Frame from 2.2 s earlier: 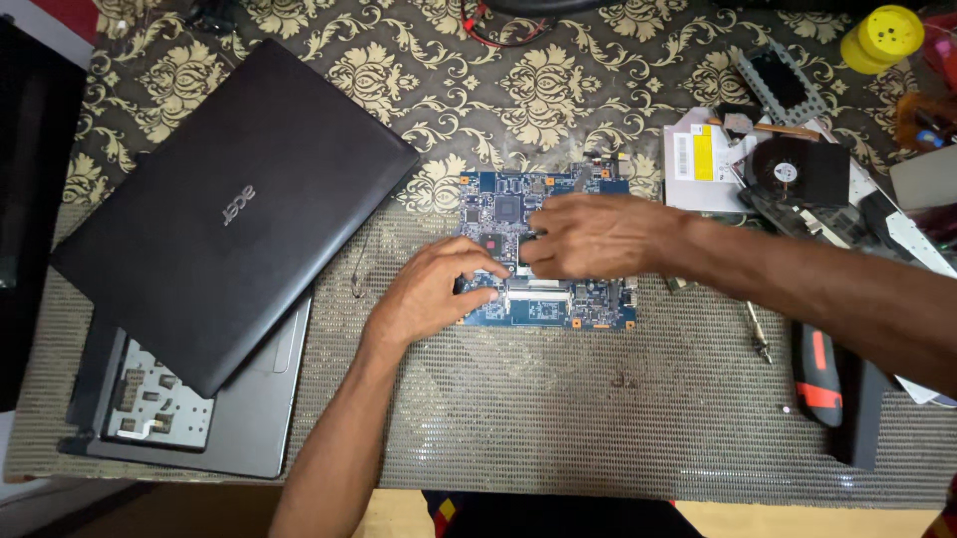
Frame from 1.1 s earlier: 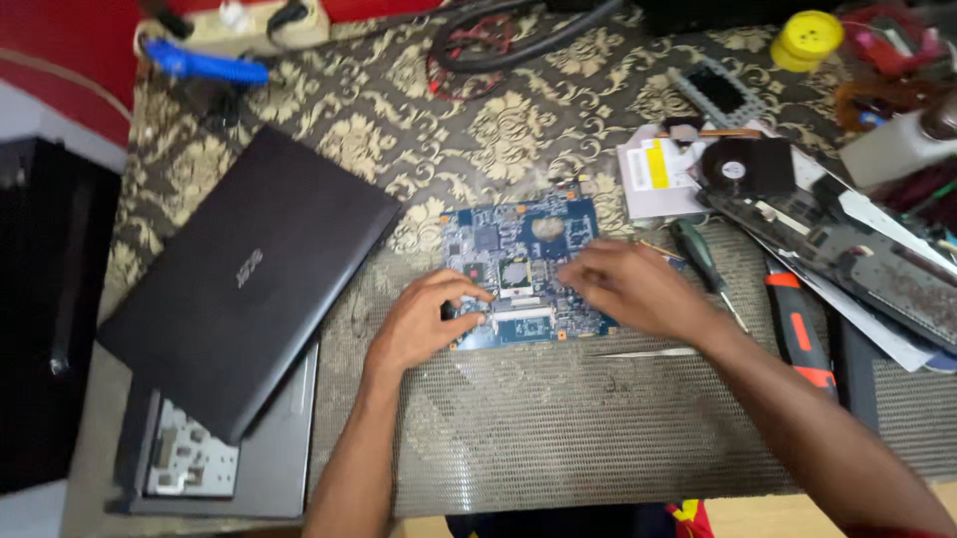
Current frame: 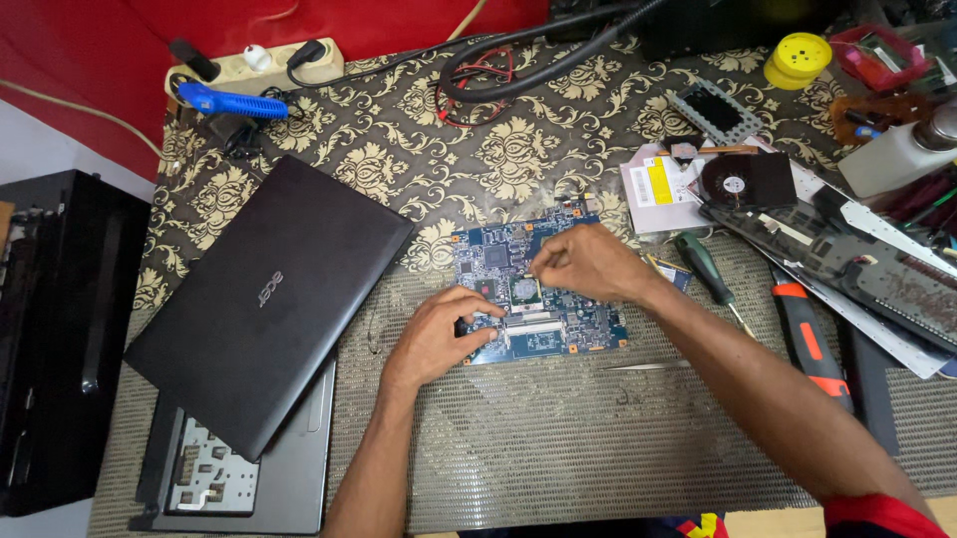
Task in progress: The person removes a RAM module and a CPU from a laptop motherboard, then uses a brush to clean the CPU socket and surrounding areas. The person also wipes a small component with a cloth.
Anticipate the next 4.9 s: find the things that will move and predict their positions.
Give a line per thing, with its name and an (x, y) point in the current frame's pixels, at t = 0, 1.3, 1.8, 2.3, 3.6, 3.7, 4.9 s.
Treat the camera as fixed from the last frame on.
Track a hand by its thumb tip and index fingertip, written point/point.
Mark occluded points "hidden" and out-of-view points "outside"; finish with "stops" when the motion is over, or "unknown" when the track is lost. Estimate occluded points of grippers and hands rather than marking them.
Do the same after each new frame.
small green CPU chip: (525, 288) (511, 293) (497, 294) (577, 257) (613, 263) (619, 259) (613, 271)
left hand: (494, 336)/(500, 315) (507, 328)/(492, 265) (490, 322)/(486, 279) (455, 304)/(438, 266) (463, 301)/(436, 260) (464, 310)/(447, 272) (469, 308)/(455, 277)
right hand: (543, 280)/(537, 277) (530, 280)/(520, 272) (512, 319)/(500, 279) (582, 283)/(582, 238) (609, 282)/(618, 244) (613, 278)/(622, 243) (609, 286)/(615, 248)

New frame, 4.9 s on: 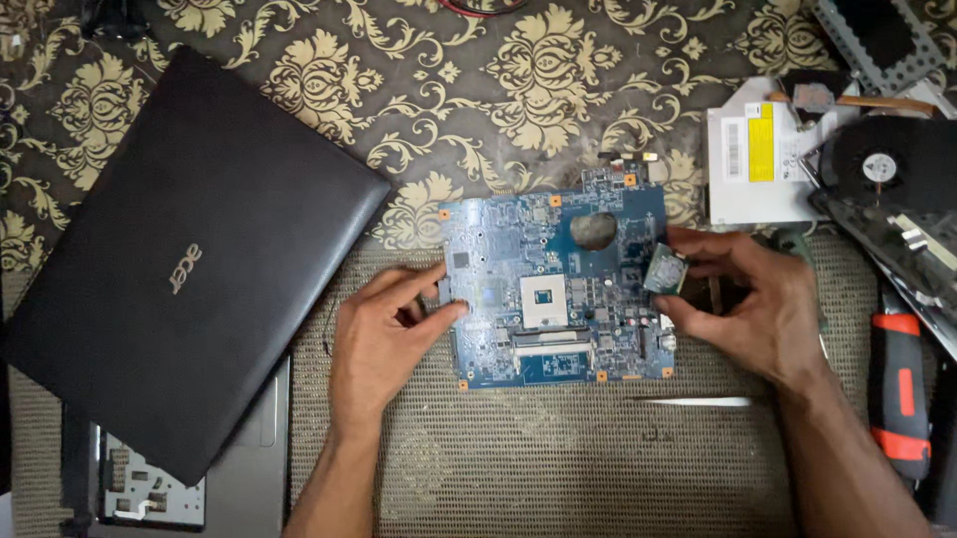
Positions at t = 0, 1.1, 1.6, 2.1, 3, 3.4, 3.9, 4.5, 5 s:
small green CPU chip: (665, 271) (658, 258) (563, 412) (534, 424) stops
long wooden-handled brush: hidden hidden hidden outside outside outside outside (817, 242) (725, 230)
left hand: (465, 312)/(447, 266) (455, 258)/(459, 235) (455, 281)/(445, 249) (463, 285)/(455, 247) (447, 270)/(443, 238) (445, 272)/(439, 239) (445, 269)/(441, 239) (441, 269)/(433, 238) (434, 280)/(429, 252)
right hand: (660, 298)/(678, 246) (659, 300)/(673, 244) (572, 455)/(571, 408) (679, 382)/(699, 317) outside outside outside (691, 265)/(677, 252) (580, 277)/(575, 261)

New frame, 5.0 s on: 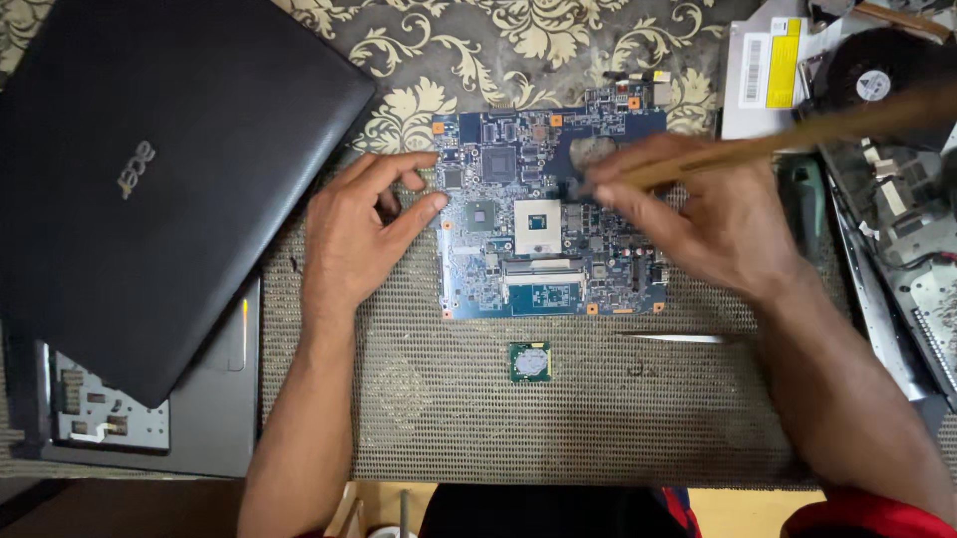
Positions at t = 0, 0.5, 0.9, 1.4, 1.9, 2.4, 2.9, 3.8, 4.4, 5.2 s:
long wooden-handled brush: (778, 142) (770, 183) (760, 238) (752, 126) (737, 161) (731, 167) (790, 83) (786, 69) stops
left hand: (439, 199)/(435, 166) (443, 199)/(437, 161) (444, 200)/(435, 162) (444, 200)/(437, 162) (444, 201)/(435, 163) (444, 201)/(435, 166) (445, 198)/(437, 163) (452, 213)/(422, 133) (454, 222)/(441, 140) (455, 225)/(447, 142)
right hand: (605, 195)/(598, 181) (613, 192)/(604, 181) (596, 221)/(587, 210) (604, 247)/(587, 238) (576, 242)/(557, 225) (571, 233)/(556, 223) (746, 89)/(708, 126) (693, 144)/(721, 95) stops

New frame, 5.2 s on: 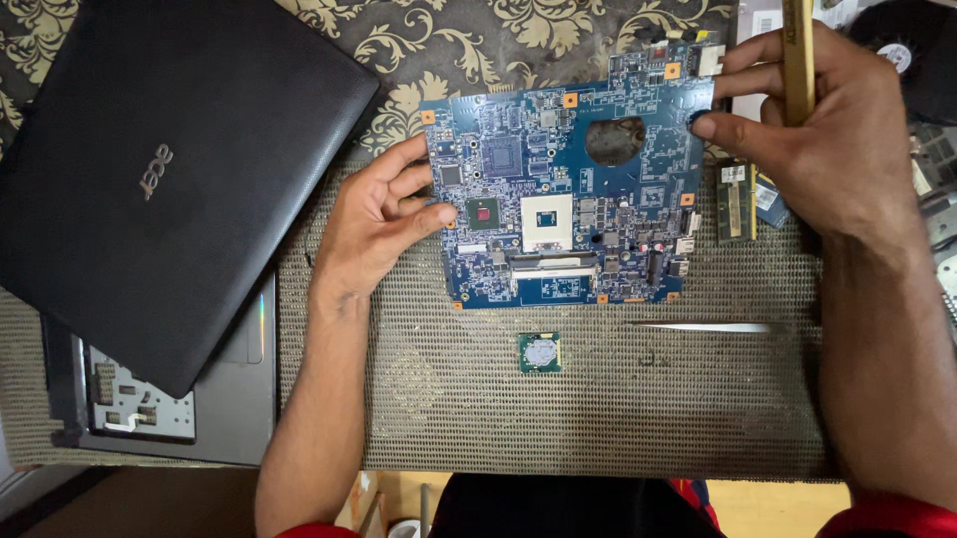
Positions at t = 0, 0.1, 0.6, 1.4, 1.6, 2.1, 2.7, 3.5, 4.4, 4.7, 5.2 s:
long wooden-handled brush: (797, 45) (798, 45) (809, 53) (804, 115) (770, 132) (781, 177) (762, 127) (770, 173) (755, 235) (736, 247) (816, 186)
left hand: (457, 216)/(449, 135) (457, 218)/(448, 136) (453, 217)/(443, 140) (456, 229)/(424, 135) (454, 228)/(429, 136) (454, 228)/(437, 132) (453, 228)/(428, 135) stops
right hand: (693, 126)/(727, 70) (695, 125)/(728, 71) (699, 117)/(734, 68) (746, 128)/(697, 147) (630, 195)/(616, 185) (643, 172)/(626, 166) (626, 199)/(624, 214) (629, 210)/(602, 209) (604, 215)/(585, 205) (572, 241)/(565, 218) (693, 183)/(665, 185)

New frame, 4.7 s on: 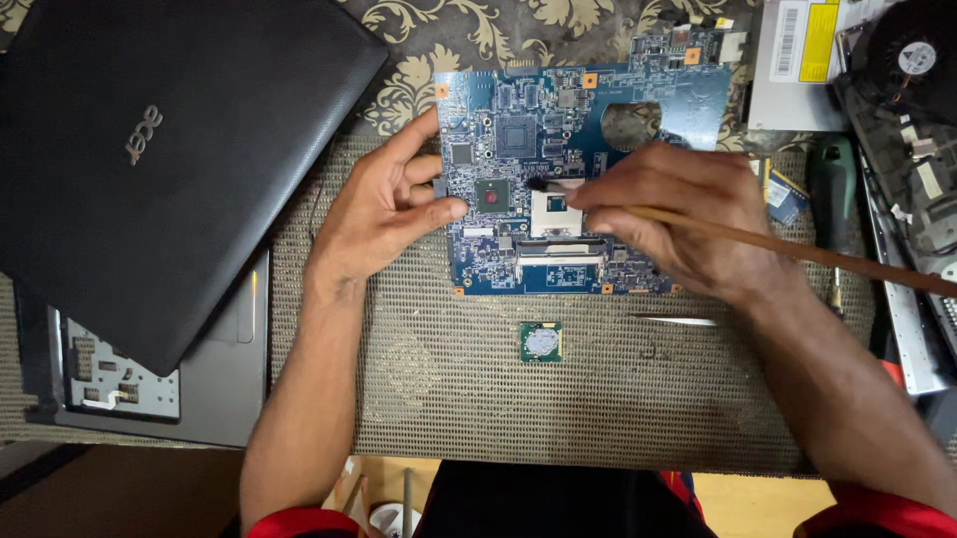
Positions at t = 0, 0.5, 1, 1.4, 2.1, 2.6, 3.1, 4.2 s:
long wooden-handled brush: (763, 241) (852, 180) (797, 290) (845, 203) (902, 185) (882, 152) (882, 149) (791, 280)
right hand: (591, 228)/(583, 204) (723, 171)/(689, 174) (629, 242)/(620, 218) (750, 203)/(717, 212) (826, 204)/(759, 229) (798, 173)/(739, 205) (796, 171)/(743, 202) (645, 260)/(629, 220)

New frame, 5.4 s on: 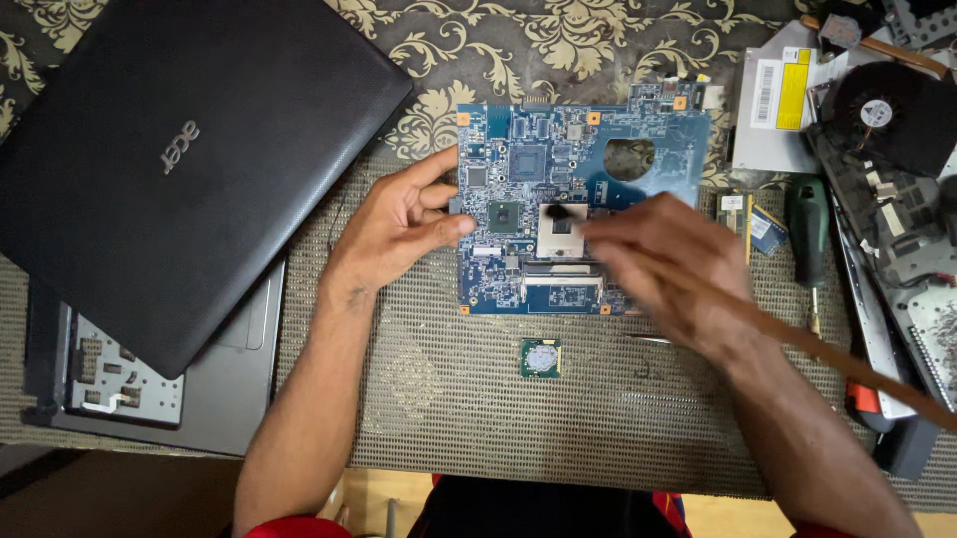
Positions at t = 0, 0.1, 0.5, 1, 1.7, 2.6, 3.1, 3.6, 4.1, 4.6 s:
long wooden-handled brush: (763, 323) (790, 297) (790, 326) (793, 294) (788, 252) (781, 248) (756, 284) (787, 264) (792, 308) (785, 350)
right hand: (599, 254)/(590, 238) (636, 229)/(630, 226) (639, 245)/(623, 234) (625, 273)/(609, 257) (616, 255)/(604, 246) (630, 227)/(611, 213) (613, 230)/(603, 205) (617, 220)/(608, 214) (653, 213)/(639, 205) (626, 294)/(609, 272)

